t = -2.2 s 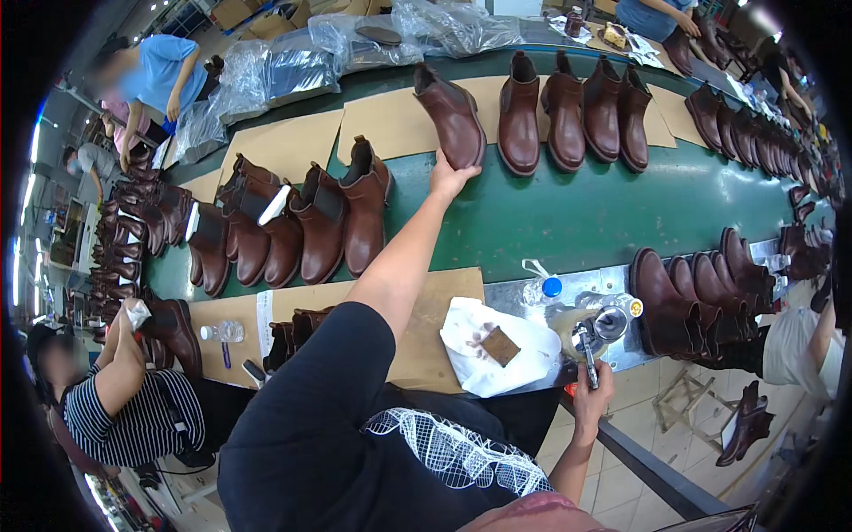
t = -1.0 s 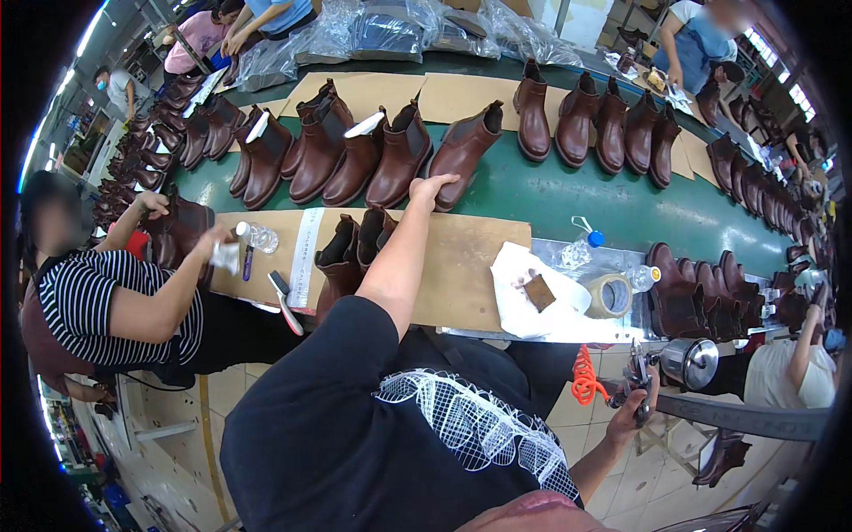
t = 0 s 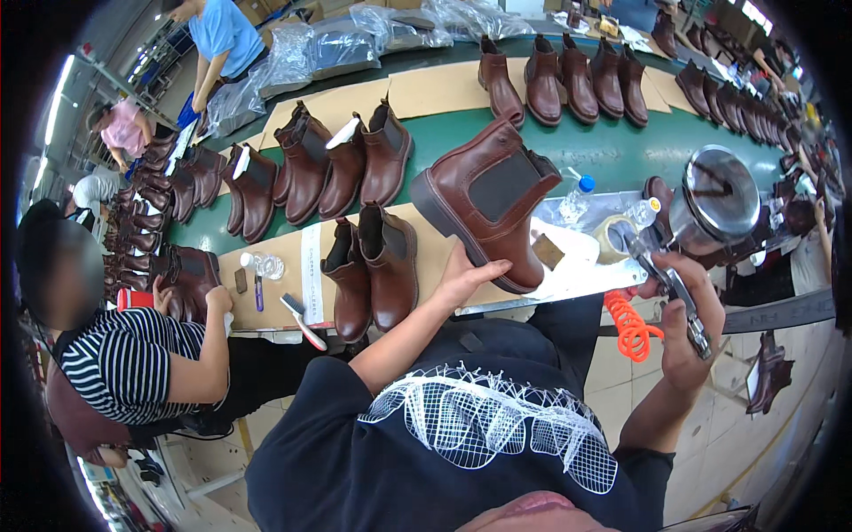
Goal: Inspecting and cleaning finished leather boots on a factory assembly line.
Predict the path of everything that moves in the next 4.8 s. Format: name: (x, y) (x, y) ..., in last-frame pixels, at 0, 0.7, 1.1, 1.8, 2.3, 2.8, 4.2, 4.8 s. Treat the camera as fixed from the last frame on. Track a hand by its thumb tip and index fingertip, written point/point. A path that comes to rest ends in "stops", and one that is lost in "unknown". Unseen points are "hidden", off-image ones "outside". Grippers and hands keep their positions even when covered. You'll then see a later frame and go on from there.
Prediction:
brown leather ankle boot: (490, 202) (488, 197) (482, 197) (485, 194) (489, 202) (493, 218) (505, 215) (543, 190)
metal spray gun with cup: (676, 253) (618, 214) (579, 231) (604, 233) (647, 225) (636, 235) (639, 238) (649, 229)
left hand: (507, 263)/(500, 227) (508, 265)/(499, 239) (507, 264)/(494, 234) (499, 260)/(482, 224) (480, 253)/(480, 229) (441, 221)/(479, 219) (456, 230)/(506, 236) (468, 220)/(524, 252)
right hand: (673, 297)/(661, 257) (604, 256)/(604, 231) (568, 286)/(572, 253) (587, 275)/(591, 250) (635, 250)/(631, 233) (628, 266)/(624, 244) (627, 274)/(624, 248) (636, 268)/(634, 243)

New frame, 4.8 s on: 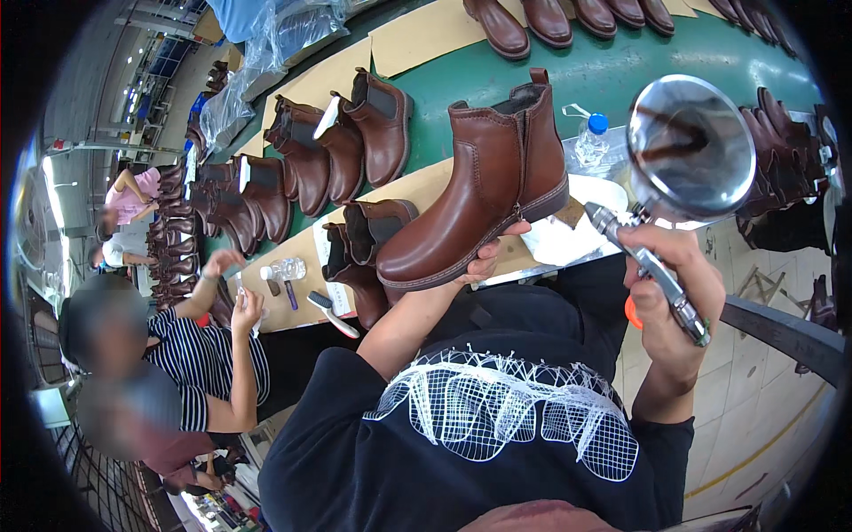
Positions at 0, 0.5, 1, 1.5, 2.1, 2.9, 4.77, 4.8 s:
brown leather ankle boot: (485, 189) (479, 182) (476, 181) (452, 92) (458, 25) (447, 37) stops
brown leather ankle boot: (382, 128) (382, 128) (382, 128) (382, 128) (382, 128) (396, 116) (428, 142) (431, 145)
metal spray gun with cup: (650, 223) (644, 231) (635, 235) (644, 222) (603, 201) (568, 244) (604, 255) (604, 256)
left hand: (453, 196)/(522, 222) (448, 194)/(522, 227) (443, 195)/(518, 235) (437, 106)/(474, 93) (473, 69)/(469, 80) (407, 147)/(373, 160) (433, 185)/(404, 154) (435, 189)/(406, 159)
right hand: (621, 291)/(629, 241) (623, 297)/(628, 249) (615, 295)/(624, 250) (636, 259)/(628, 237) (589, 243)/(587, 220) (574, 281)/(562, 257) (591, 302)/(591, 268) (591, 302)/(590, 268)

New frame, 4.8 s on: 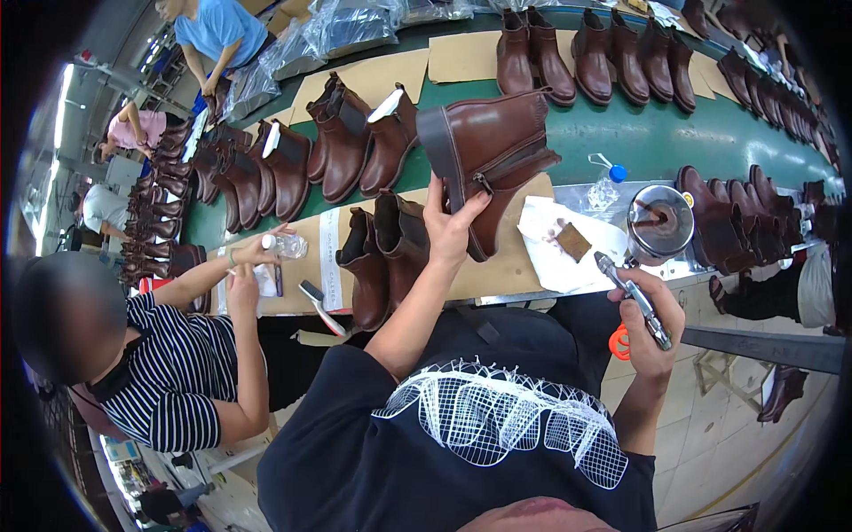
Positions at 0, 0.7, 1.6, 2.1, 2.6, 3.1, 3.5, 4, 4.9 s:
brown leather ankle boot: (489, 156) (494, 220) (496, 217) (494, 215) (493, 217) (484, 230) (461, 245) (479, 249) (482, 275)
metal spray gun with cup: (638, 265) (643, 259) (627, 248) (613, 262) (646, 260) (681, 218) (670, 225) (661, 234) (659, 230)
left hand: (486, 195)/(462, 163) (462, 219)/(513, 216) (463, 217)/(513, 219) (458, 216)/(510, 216) (450, 214)/(497, 209) (448, 225)/(498, 230) (452, 257)/(491, 269) (413, 261)/(502, 262) (408, 272)/(503, 304)
right hand: (624, 301)/(625, 274) (630, 298)/(631, 268) (614, 307)/(619, 271) (598, 323)/(604, 291) (621, 312)/(627, 285) (664, 246)/(666, 221) (655, 247)/(662, 237) (648, 257)/(671, 254) (579, 253)/(589, 244)

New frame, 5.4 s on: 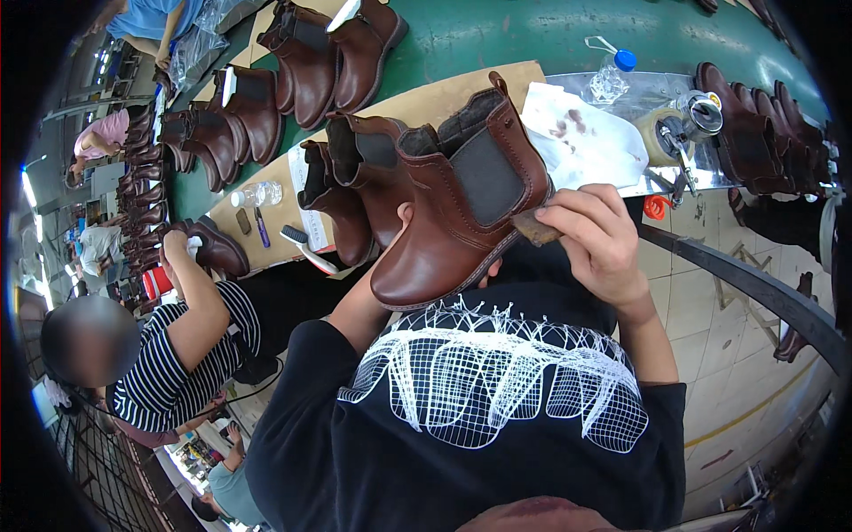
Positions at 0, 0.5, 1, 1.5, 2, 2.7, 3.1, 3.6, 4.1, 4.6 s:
brown leather ankle boot: (462, 202) (465, 207) (475, 211) (481, 214) (486, 211) (499, 184) (482, 169) (481, 161) (485, 119) (507, 91)
metal spray gun with cup: (683, 136) (683, 136) (683, 136) (683, 136) (683, 136) (683, 136) (683, 136) (692, 137) (738, 185) (689, 164)
small brown sponge block: (535, 226) (561, 203) (551, 229) (557, 219) (562, 212) (587, 138) stops
left hand: (390, 193)/(499, 222) (393, 189)/(499, 222) (406, 196)/(502, 217) (432, 190)/(500, 214) (418, 209)/(501, 218) (395, 180)/(496, 217) (414, 198)/(460, 200) (464, 190)/(498, 165) (434, 158)/(480, 136) (430, 137)/(479, 90)
right hand: (565, 227)/(553, 209) (583, 210)/(572, 193) (579, 222)/(568, 210) (575, 218)/(565, 204) (579, 211)/(570, 198) (587, 150)/(590, 120) (649, 189)/(653, 187) (685, 168)/(687, 167) (716, 219)/(732, 196) (657, 236)/(666, 195)

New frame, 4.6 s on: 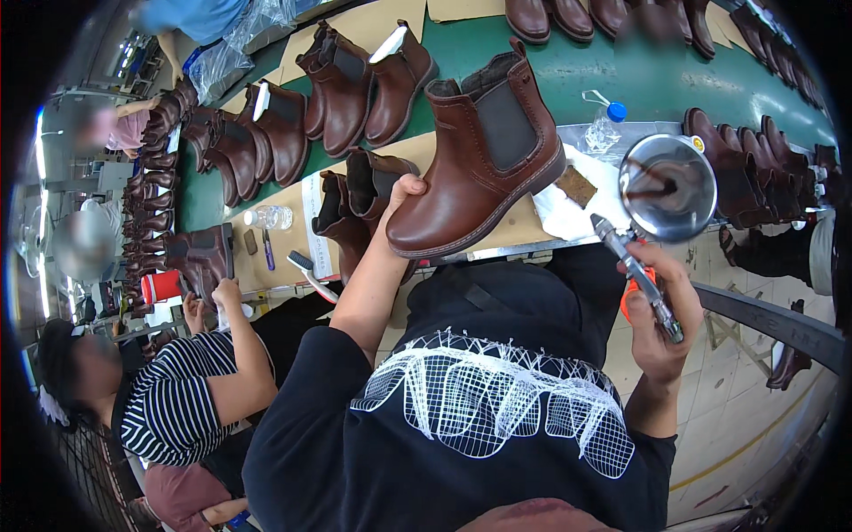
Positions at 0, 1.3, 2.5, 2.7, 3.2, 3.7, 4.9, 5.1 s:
brown leather ankle boot: (482, 160) (484, 118) outside stops
brown leather ankle boot with white paper insert: (397, 86) (397, 86) (405, 72) (414, 70) (433, 51) (417, 74) (469, 157) (485, 162)
metal spray gun with cup: (640, 242) (694, 211) (587, 195) (572, 221) (679, 235) (693, 267) (662, 432) (664, 426)
left hand: (417, 191)/(468, 143) (451, 145)/(477, 137) (401, 105)/(369, 127) (408, 93)/(401, 105) (437, 95)/(449, 90) (396, 132)/(474, 100) (422, 174)/(490, 153) (465, 208)/(489, 163)
right hand: (630, 292)/(640, 252) (654, 270)/(658, 229) (597, 269)/(591, 223) (587, 276)/(583, 234) (661, 275)/(658, 230) (668, 282)/(669, 237) (640, 343)/(644, 265) (642, 341)/(647, 265)

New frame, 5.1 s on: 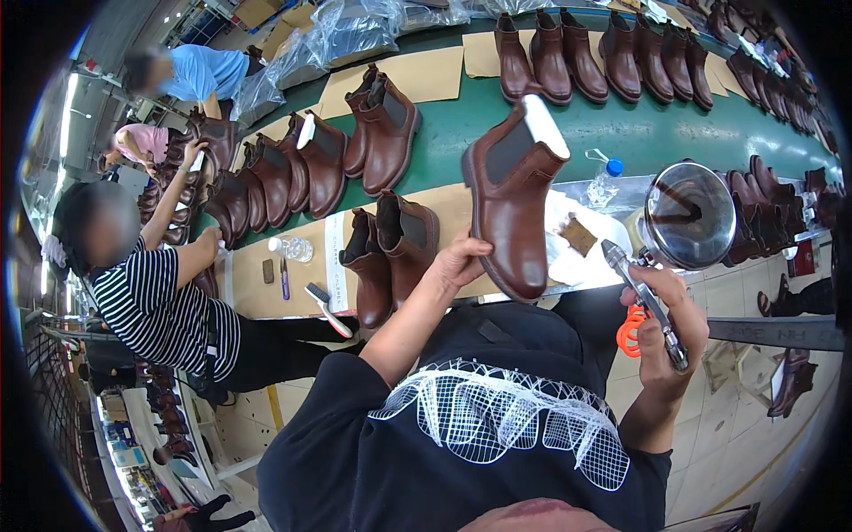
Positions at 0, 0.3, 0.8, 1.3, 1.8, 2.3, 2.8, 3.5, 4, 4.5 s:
brown leather ankle boot with white paper insert: (514, 199) (506, 193) (504, 195) (503, 185) (504, 184) (513, 189) (514, 192) (517, 200) (531, 210) (534, 213)
metal spray gun with cup: (652, 269) (657, 258) (652, 236) (606, 249) (601, 257) (638, 250) (672, 236) (658, 224) (671, 226) (670, 224)
left hand: (487, 248)/(508, 212) (520, 261)/(503, 214) (531, 267)/(515, 230) (536, 262)/(510, 214) (536, 259)/(511, 220) (533, 267)/(516, 227) (532, 266)/(508, 216) (528, 272)/(510, 224) (534, 280)/(527, 236) (539, 293)/(529, 241)
right hand: (640, 320)/(638, 272) (646, 306)/(639, 264) (640, 283)/(635, 243) (600, 307)/(598, 263) (592, 308)/(594, 274) (626, 284)/(626, 257) (661, 259)/(657, 238) (648, 247)/(650, 233) (664, 244)/(671, 235) (662, 240)/(667, 234)

